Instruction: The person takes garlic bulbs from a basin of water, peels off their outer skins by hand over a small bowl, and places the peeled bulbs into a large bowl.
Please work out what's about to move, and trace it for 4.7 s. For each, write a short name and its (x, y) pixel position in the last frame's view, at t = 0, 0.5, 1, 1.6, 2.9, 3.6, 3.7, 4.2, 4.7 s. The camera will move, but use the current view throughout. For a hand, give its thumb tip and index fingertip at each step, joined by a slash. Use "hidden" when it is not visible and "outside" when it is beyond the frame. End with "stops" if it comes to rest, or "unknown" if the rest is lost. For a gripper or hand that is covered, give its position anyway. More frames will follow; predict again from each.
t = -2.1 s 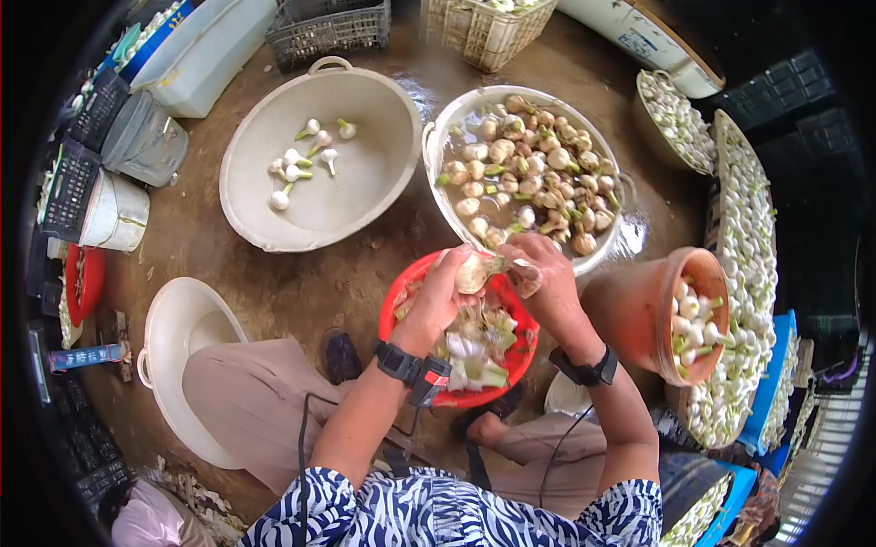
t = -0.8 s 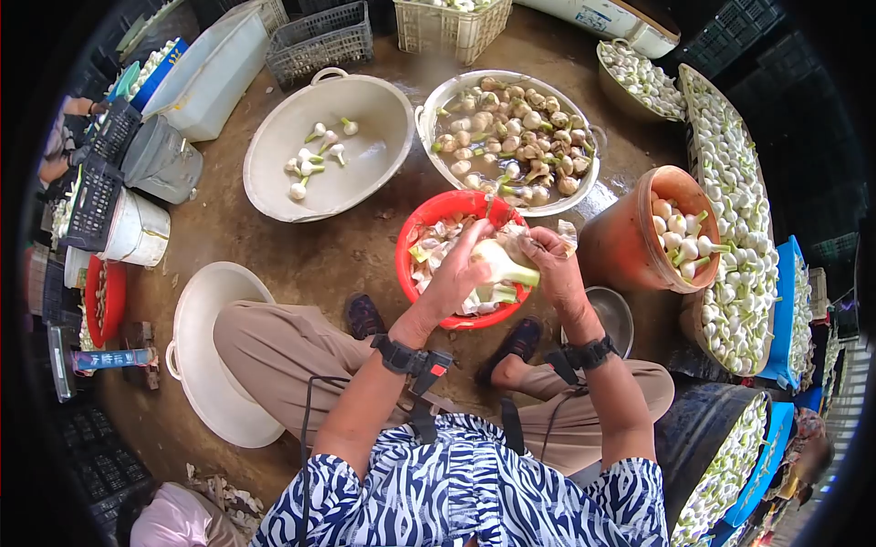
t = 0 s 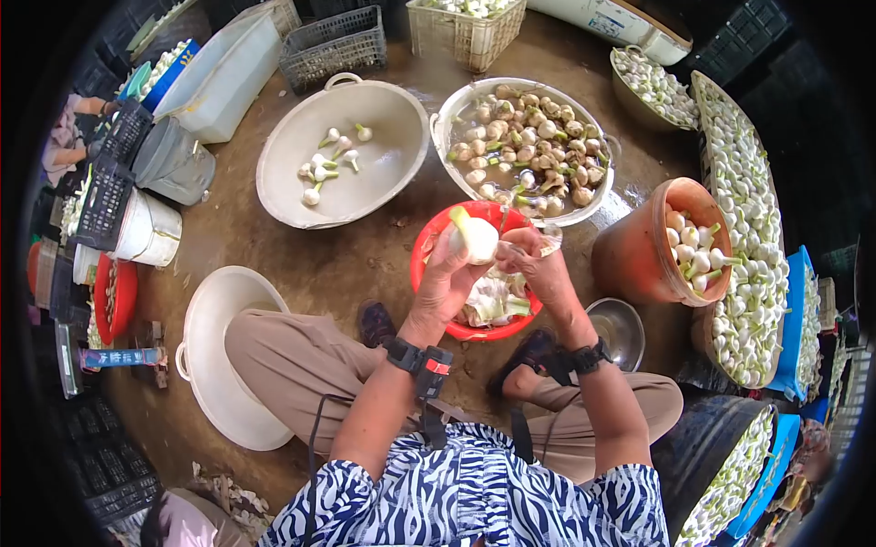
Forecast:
pinkish garlic bulb with green stem: hidden hidden hidden hidden (492, 255) (500, 262) (494, 264) (489, 244) (482, 233)
left hand: (465, 241)/(470, 215) (501, 268)/(484, 222) (474, 225)/(476, 212) (493, 213)/(491, 200) (487, 228)/(493, 238) (506, 263)/(510, 248) (502, 262)/(508, 257) (491, 242)/(497, 229) (463, 226)/(475, 219)
right hand: (500, 241)/(500, 241) (507, 243)/(503, 246) (523, 248)/(522, 223) (621, 175)/(616, 174) (501, 265)/(501, 261) (523, 259)/(517, 261) (526, 253)/(519, 254) (507, 246)/(508, 246) (504, 267)/(501, 252)

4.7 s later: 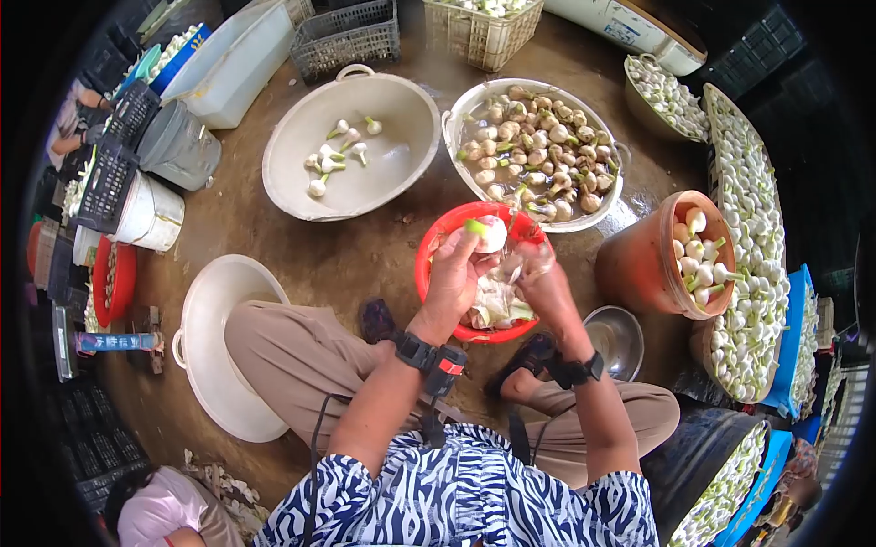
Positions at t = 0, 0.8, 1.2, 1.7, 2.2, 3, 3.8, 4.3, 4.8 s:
pinkish garlic bulb with green stem: (489, 234) (523, 254) (523, 253) (525, 251) (522, 193) (351, 134) stops
white garlic bulb with long stem: hidden hidden hidden hidden hidden (529, 191) (506, 268) (508, 274) (513, 277)
left hand: (474, 229)/(486, 221) (498, 253)/(497, 227) (497, 248)/(488, 226) (498, 243)/(485, 221) (493, 260)/(487, 259) (502, 177)/(513, 189) (513, 256)/(517, 256) (512, 276)/(516, 253) (519, 281)/(522, 263)
right hand: (512, 271)/(510, 256) (529, 236)/(530, 233) (523, 231)/(525, 229) (521, 226)/(522, 231) (522, 177)/(524, 171) (541, 192)/(542, 190) (530, 274)/(528, 268) stops

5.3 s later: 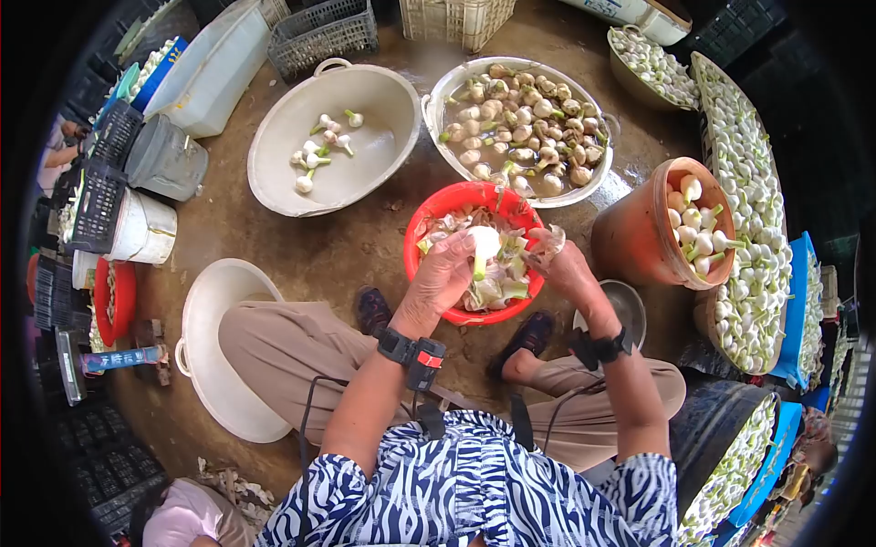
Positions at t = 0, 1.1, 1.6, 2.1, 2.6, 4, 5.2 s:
white garlic bulb with long stem: (483, 242) (494, 232) (477, 225) (333, 127) (307, 146) stops
white garlic bulb with thick green stem: hidden hidden hidden hidden (516, 177) (496, 253) (455, 208)
left hand: (473, 237)/(486, 227) (484, 227)/(490, 213) (462, 213)/(473, 202) (346, 121)/(376, 112) (460, 149)/(467, 152) (489, 248)/(501, 231) (441, 208)/(463, 197)
right hand: (525, 251)/(528, 237) (508, 233)/(511, 224) (515, 251)/(514, 249) (529, 176)/(521, 169) (526, 176)/(526, 175) (517, 242)/(513, 243) (504, 260)/(512, 260)

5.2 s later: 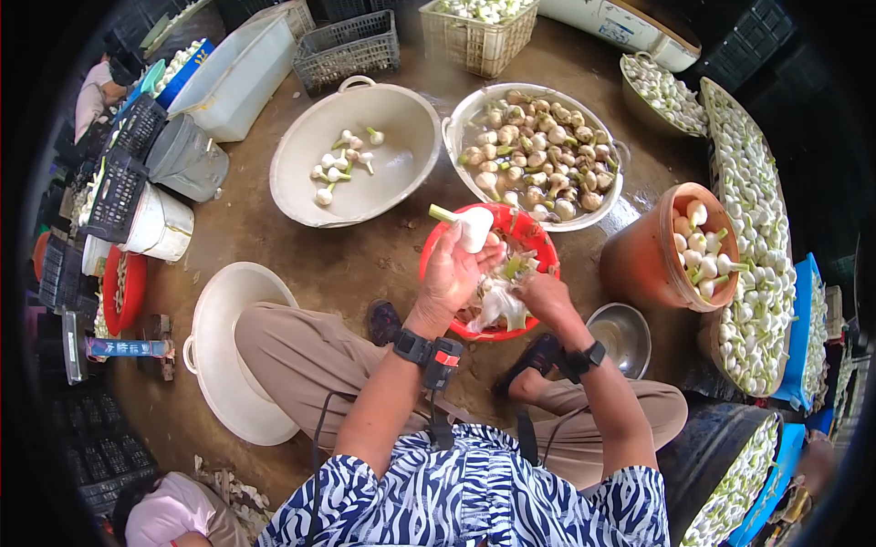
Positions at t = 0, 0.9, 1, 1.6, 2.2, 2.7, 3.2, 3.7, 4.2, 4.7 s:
white garlic bulb with green stem: hidden hidden hidden (506, 221) (495, 253) (504, 263) (495, 250) (496, 247) (479, 226) (690, 221)
left hand: (461, 225)/(481, 216) (488, 205)/(488, 199) (485, 201)/(486, 194) (506, 198)/(517, 209) (500, 245)/(504, 243) (505, 257)/(508, 237) (490, 240)/(501, 236) (499, 255)/(498, 226) (464, 224)/(475, 209) (511, 230)/(508, 209)
right hand: (516, 278)/(524, 279) (541, 195)/(541, 193) (534, 198)/(536, 196) (521, 224)/(522, 223) (513, 265)/(513, 262) (518, 260)/(519, 262) (538, 245)/(539, 247) (516, 243)/(514, 248) (507, 272)/(508, 261) (693, 212)/(696, 208)

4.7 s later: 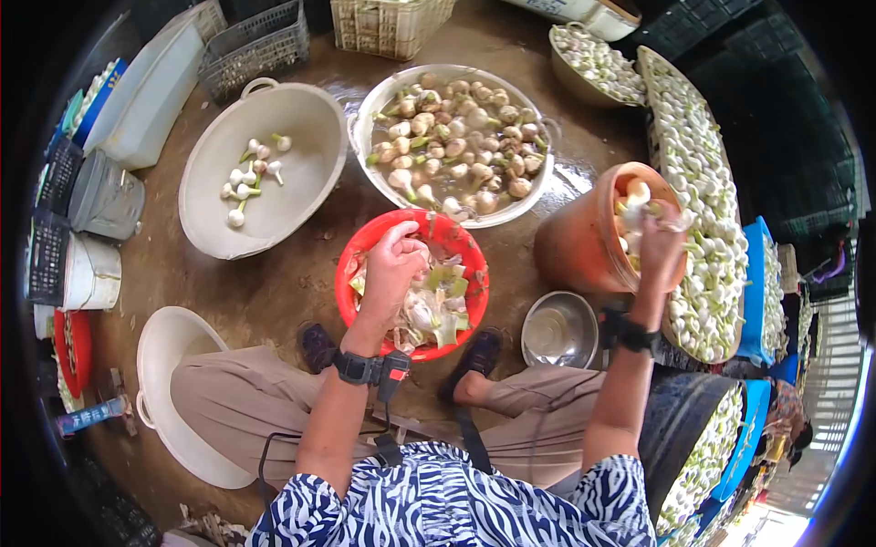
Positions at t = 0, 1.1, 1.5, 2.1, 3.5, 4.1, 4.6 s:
large white garlic bulb with green stem: hidden (433, 222) (419, 291) (410, 300) (406, 274) (405, 258) (632, 195)
left hand: (425, 251)/(420, 223) (415, 194)/(437, 210) (402, 252)/(410, 270) (420, 311)/(411, 272) (397, 290)/(394, 246) (403, 259)/(405, 239) (413, 238)/(420, 222)
right hand: (640, 203)/(642, 198) (452, 230)/(446, 221) (425, 289)/(425, 279) (428, 288)/(429, 286) (438, 263)/(430, 255) (432, 262)/(436, 231) (637, 203)/(639, 190)

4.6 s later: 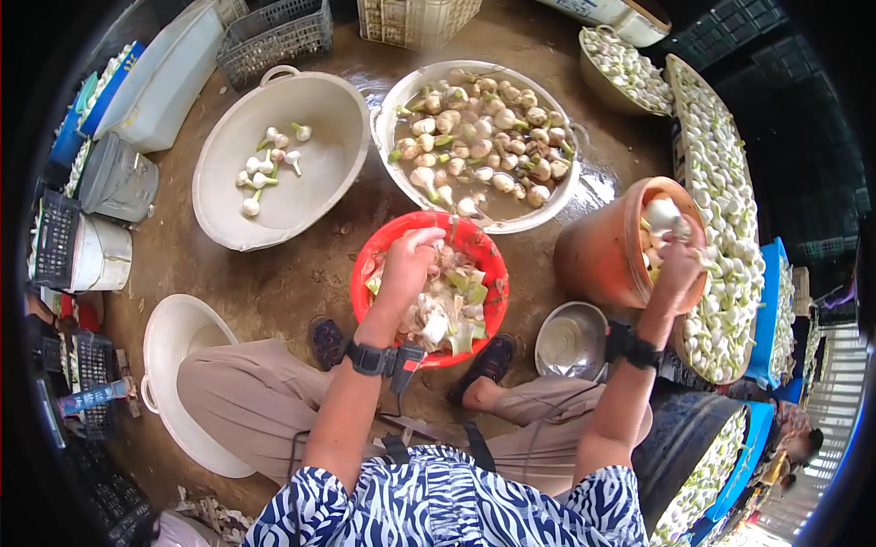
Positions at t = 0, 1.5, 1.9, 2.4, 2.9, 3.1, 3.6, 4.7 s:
small white garlic bulb with green stem: hidden (451, 285) (492, 306) (461, 294) (430, 286) (428, 296) (278, 158) hidden
left hand: (436, 245)/(444, 228) (451, 300)/(461, 282) (492, 305)/(493, 269) (443, 290)/(461, 269) (416, 276)/(429, 258) (419, 283)/(432, 262) (285, 170)/(293, 164) (436, 232)/(438, 243)
right hand: (665, 223)/(668, 210) (470, 298)/(465, 285) (518, 306)/(510, 300) (513, 291)/(502, 290) (439, 301)/(439, 269) (436, 301)/(435, 285) (493, 203)/(487, 197) (451, 259)/(458, 261)

